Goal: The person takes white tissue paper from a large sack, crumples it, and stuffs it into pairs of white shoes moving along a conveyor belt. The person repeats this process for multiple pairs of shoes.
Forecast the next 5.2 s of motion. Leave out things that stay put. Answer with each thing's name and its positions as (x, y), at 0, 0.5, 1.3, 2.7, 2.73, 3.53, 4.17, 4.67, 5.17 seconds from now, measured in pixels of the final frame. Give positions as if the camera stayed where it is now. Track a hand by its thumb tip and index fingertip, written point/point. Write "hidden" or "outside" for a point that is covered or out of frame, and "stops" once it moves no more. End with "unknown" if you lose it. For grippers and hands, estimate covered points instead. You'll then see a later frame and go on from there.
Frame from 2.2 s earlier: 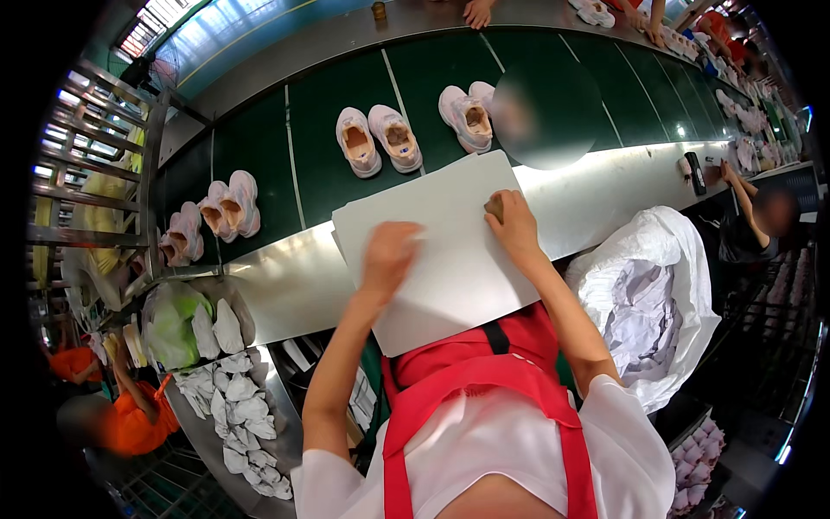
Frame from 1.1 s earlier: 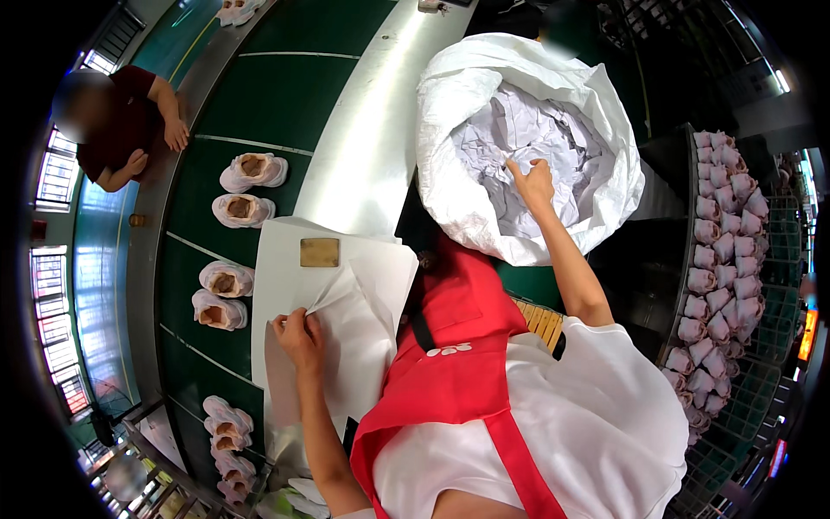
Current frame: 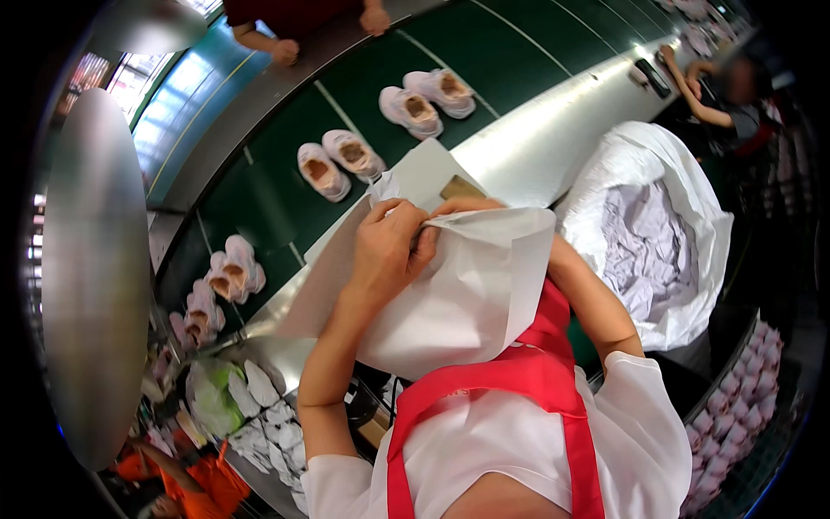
white tissue paper sheet: (441, 285) (366, 315) (394, 308) (337, 235) (341, 232) (349, 159) hidden hidden hidden
crumpled lavender-white paper: (385, 191) (357, 285) hidden hidden hidden hidden hidden hidden hidden
white sneaker: (323, 171) (323, 171) (323, 171) (323, 171) (323, 171) (342, 160) (353, 151) (370, 148) hidden
left hand: (428, 226)/(426, 220) (367, 276)/(334, 224) (336, 253)/(399, 243) (309, 207)/(330, 214) (307, 206)/(331, 214) (340, 145)/(339, 142) (351, 150)/(344, 140) (376, 155)/(364, 142) (438, 222)/(440, 211)
right hand: (459, 234)/(440, 218) (388, 322)/(375, 220) (404, 332)/(386, 330) (354, 258)/(337, 220) (355, 256)/(338, 222) (356, 170)/(364, 158) (364, 150)/(359, 141) (439, 180)/(440, 148) (468, 196)/(472, 182)

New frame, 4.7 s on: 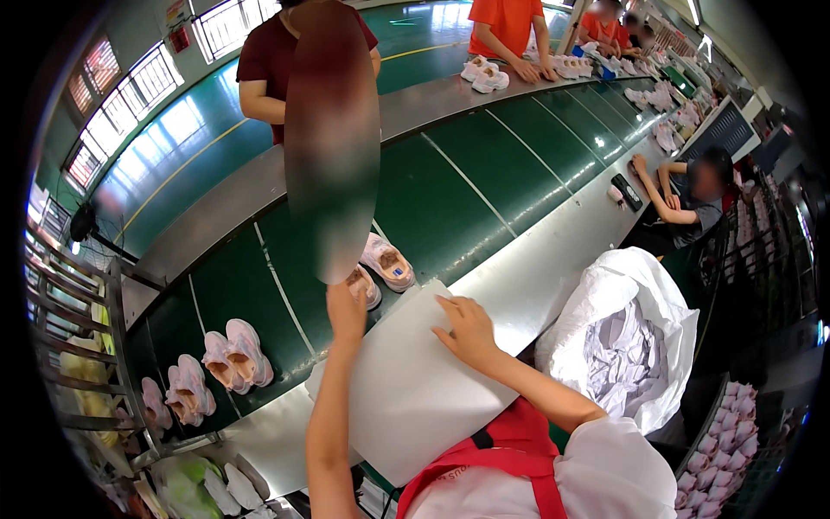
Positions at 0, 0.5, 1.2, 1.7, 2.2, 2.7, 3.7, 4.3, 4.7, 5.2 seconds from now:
white tissue paper sheet: (415, 383) (415, 383) (399, 413) (405, 415) (424, 419) (448, 428) (439, 369) (415, 422) (383, 403) (333, 421)
crumpled lavender-white paper: hidden hidden (639, 332) (620, 326) (641, 346) (450, 395) hidden hidden hidden hidden
white sneaker: (359, 285) hidden hidden (368, 266) stops
left hand: (364, 293)/(353, 278) (428, 366)/(432, 357) (422, 388)/(417, 387) (438, 394)/(434, 392) (465, 407)/(465, 403) (466, 410)/(459, 406) (421, 454)/(394, 419) (387, 417)/(393, 397) (377, 435)/(354, 414) (297, 426)/(315, 424)
right hand: (433, 329)/(435, 299) (458, 340)/(462, 326) (568, 329)/(570, 323) (616, 335)/(620, 330) (636, 346)/(629, 340) (464, 404)/(458, 395) (432, 393)/(430, 371) (422, 482)/(403, 468) (394, 453)/(369, 409) (345, 467)/(327, 419)

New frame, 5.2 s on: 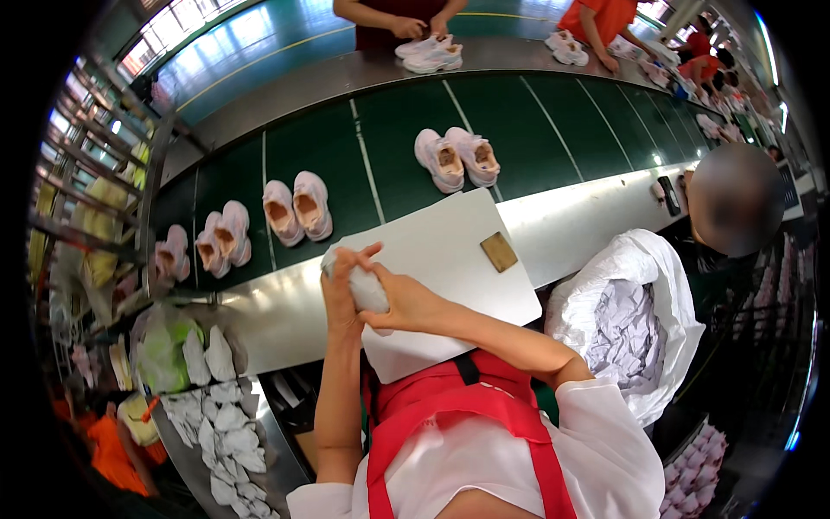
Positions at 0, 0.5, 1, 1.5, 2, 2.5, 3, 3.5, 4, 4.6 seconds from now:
small brass paperweight: (498, 252) (498, 252) (498, 252) (498, 252) (498, 252) (498, 252) (489, 245) (471, 261) (488, 255) (488, 255)
white tissue paper sheet: (359, 285) (337, 245) (400, 221) (363, 196) hidden hidden hidden hidden hidden hidden
white tissue paper sheet: (444, 270) (444, 270) (444, 270) (444, 270) (444, 270) (444, 270) (444, 270) (433, 284) (449, 315) (464, 321)
white sneaker: (311, 205) (311, 205) (311, 205) (355, 189) (366, 189) (369, 191) (388, 184) stops
white sneaker: (281, 213) (281, 213) (303, 201) (341, 193) stops
left hand: (341, 252)/(354, 261) (308, 213)/(316, 222) (326, 201)/(320, 202) (360, 180)/(354, 181) (367, 179)/(362, 178) (365, 183)/(363, 173) (435, 267)/(439, 248) (452, 268)/(460, 257) (447, 286)/(444, 287) (459, 290)/(456, 291)
right hand: (366, 314)/(366, 264) (350, 271)/(354, 238) (404, 244)/(417, 219) (372, 211)/(377, 191) (366, 204)/(373, 195) (374, 190)/(378, 174) (485, 245)/(495, 220) (473, 263)/(477, 255) (535, 254)/(543, 243) (617, 292)/(624, 282)

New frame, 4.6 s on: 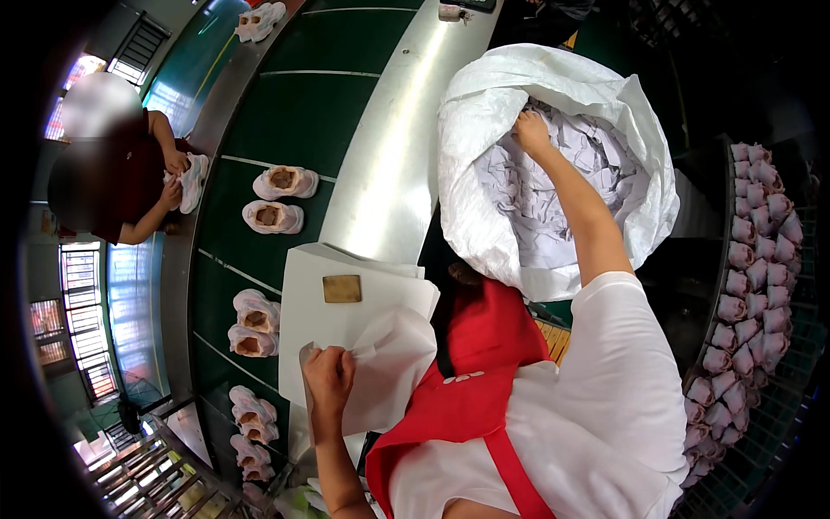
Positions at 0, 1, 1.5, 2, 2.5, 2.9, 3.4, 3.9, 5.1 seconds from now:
white tissue paper sheet: (376, 367) (382, 361) (386, 363) (379, 393) (343, 395) (311, 438) (342, 414) (331, 409) (292, 402)
crumpled lavender-white paper: hidden (536, 204) (576, 180) (580, 159) (254, 363) (234, 443) hidden hidden hidden
left hand: (346, 353)/(343, 359) (357, 344)/(354, 349) (359, 344)/(355, 350) (339, 378)/(332, 381) (258, 389)/(266, 381) (263, 431)/(240, 422) (279, 426)/(236, 401) (275, 423)/(305, 384) (266, 403)/(267, 401)
right hand: (517, 134)/(512, 118) (550, 196)/(560, 173) (600, 147)/(598, 142) (616, 146)/(607, 142) (322, 347)/(312, 339) (321, 441)/(258, 412) (322, 422)/(306, 399) (322, 439)/(302, 451) (317, 423)/(276, 387)

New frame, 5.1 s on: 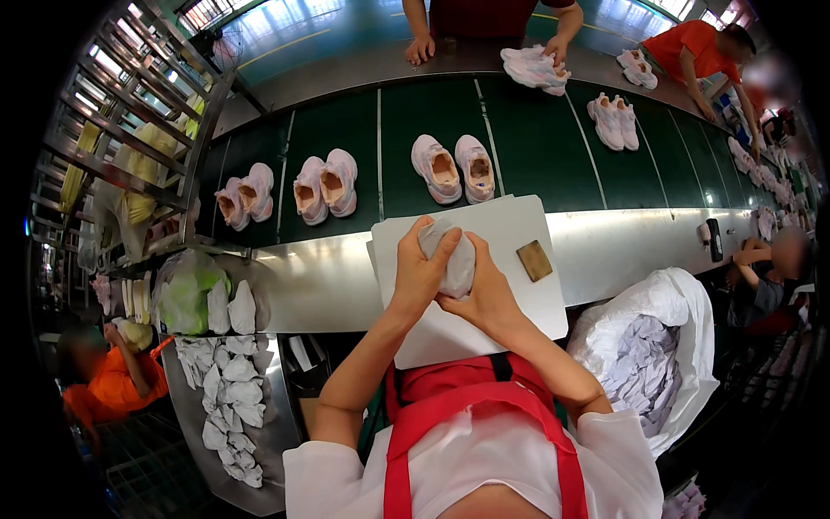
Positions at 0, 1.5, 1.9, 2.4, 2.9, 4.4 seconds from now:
white tissue paper sheet: (450, 257) (452, 180) hidden hidden hidden hidden
white tissue paper sheet: (506, 259) (506, 259) (506, 259) (506, 259) (506, 259) (546, 322)
white sneaker: (437, 169) (440, 175) (442, 174) (456, 170) (487, 167) (487, 167)
left hand: (460, 232)/(444, 228) (445, 180)/(448, 155) (445, 168)/(442, 159) (463, 161)/(458, 153) (508, 271)/(505, 264) (545, 308)/(549, 298)
right hand: (439, 294)/(465, 234) (455, 191)/(459, 177) (454, 175)/(457, 163) (469, 168)/(472, 159) (533, 260)/(548, 235) (607, 370)/(617, 385)

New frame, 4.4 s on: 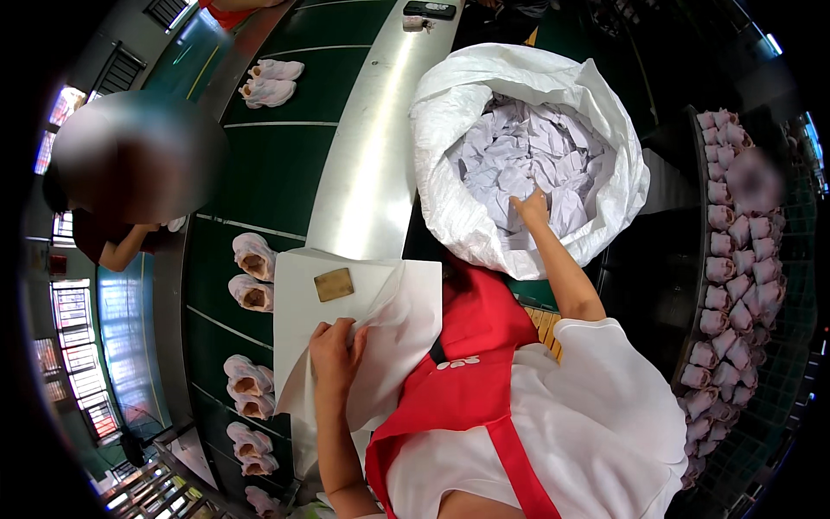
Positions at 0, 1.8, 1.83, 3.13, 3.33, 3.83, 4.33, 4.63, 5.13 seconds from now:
white tissue paper sheet: (370, 344) (335, 374) (336, 375) (298, 418) (295, 419) (258, 359) (262, 347) (263, 343) hidden
white sneaker: (249, 375) (249, 375) (249, 375) (249, 375) (249, 375) (257, 351) (258, 350) stops
left hand: (363, 330)/(352, 327) (360, 401)/(286, 390) (360, 400)/(288, 394) (277, 428)/(277, 418) (264, 433)/(273, 423) (245, 351)/(240, 350) (245, 344)/(245, 342) stops
right hand: (513, 199)/(536, 188) (317, 395)/(294, 361) (315, 395)/(293, 363) (328, 444)/(287, 416) (316, 440)/(283, 421) (272, 368)/(263, 352) (266, 357)/(264, 345) (266, 350)/(263, 341) (252, 332)/(246, 327)

